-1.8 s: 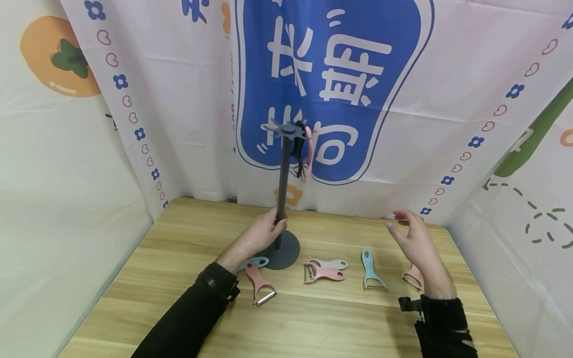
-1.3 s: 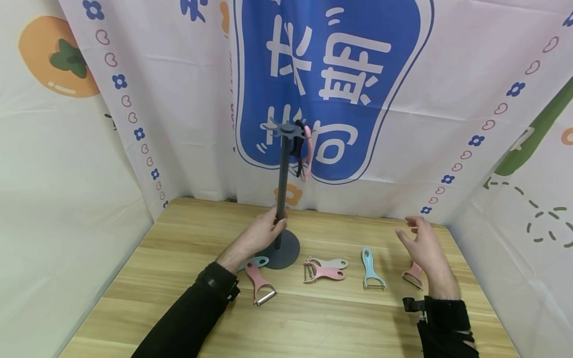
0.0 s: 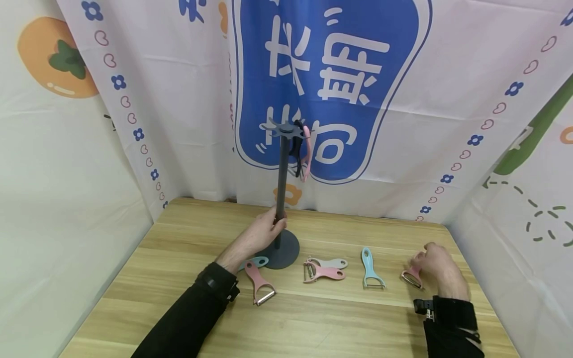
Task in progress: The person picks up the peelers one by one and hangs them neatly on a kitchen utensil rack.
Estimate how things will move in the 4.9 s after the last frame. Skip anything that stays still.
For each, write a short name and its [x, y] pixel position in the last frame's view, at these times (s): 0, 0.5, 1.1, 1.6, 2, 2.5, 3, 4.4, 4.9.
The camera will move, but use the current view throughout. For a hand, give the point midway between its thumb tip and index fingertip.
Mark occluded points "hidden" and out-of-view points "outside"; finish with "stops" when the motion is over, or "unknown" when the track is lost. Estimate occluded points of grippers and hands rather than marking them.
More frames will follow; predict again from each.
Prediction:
pink peeler: [414, 271] [415, 267] [411, 267] [411, 266] [410, 266] [409, 264] [410, 261] [412, 266] [411, 251]
right hand: [411, 252] [405, 263] [403, 269] [401, 266] [401, 265] [401, 264] [406, 261] [404, 262] [403, 250]

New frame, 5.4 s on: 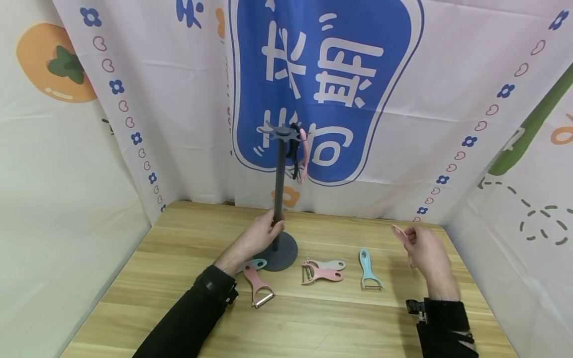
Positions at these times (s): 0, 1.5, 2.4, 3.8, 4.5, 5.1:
pink peeler: [405, 240] [378, 209] [358, 191] [329, 149] [313, 143] [308, 148]
right hand: [392, 233] [372, 213] [354, 195] [329, 155] [317, 151] [307, 155]

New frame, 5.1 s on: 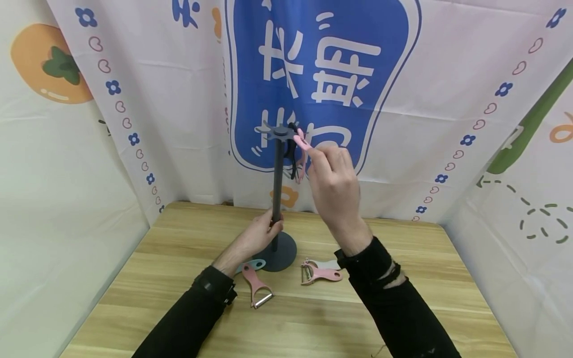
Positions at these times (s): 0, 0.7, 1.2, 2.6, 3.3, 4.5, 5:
pink peeler: [306, 148] [298, 155] [298, 160] stops
right hand: [304, 154] [291, 165] [302, 175] [341, 201] [354, 212] [357, 239] [358, 250]

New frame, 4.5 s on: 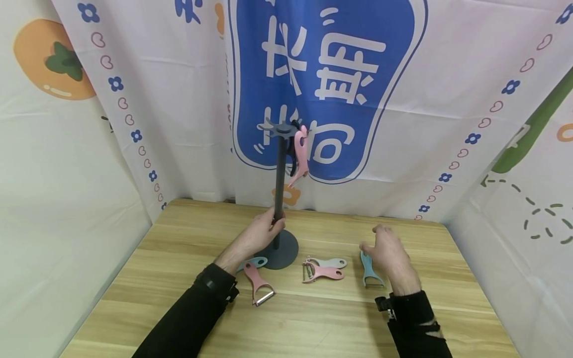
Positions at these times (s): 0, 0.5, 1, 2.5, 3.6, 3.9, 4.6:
light blue peeler: [369, 268] [368, 268] [368, 266] [369, 254] [367, 230] [366, 227] [361, 222]
right hand: [360, 238] [360, 249] [358, 268] [360, 255] [357, 228] [356, 225] [351, 222]

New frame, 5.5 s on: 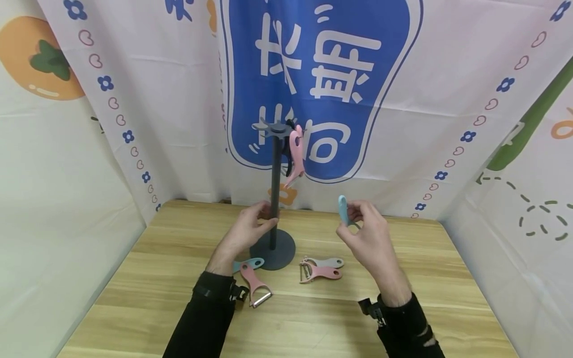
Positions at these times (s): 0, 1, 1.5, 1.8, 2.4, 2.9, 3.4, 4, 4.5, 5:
light blue peeler: [346, 216] [335, 187] [331, 168] [328, 161] [318, 151] [313, 154] [309, 156] [302, 160] stops
right hand: [336, 215] [326, 187] [322, 170] [320, 162] [311, 155] [305, 157] [300, 158] [305, 164] [311, 174] [316, 186]

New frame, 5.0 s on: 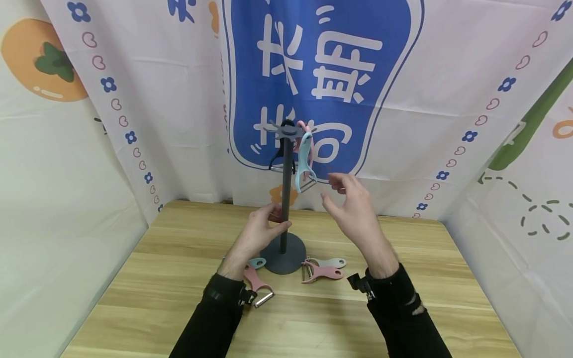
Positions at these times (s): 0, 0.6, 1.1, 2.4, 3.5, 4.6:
pink peeler: [322, 271] [322, 271] [322, 271] [316, 273] [324, 279] [341, 290]
right hand: [317, 186] [318, 209] [314, 228] [309, 271] [316, 265] [329, 272]

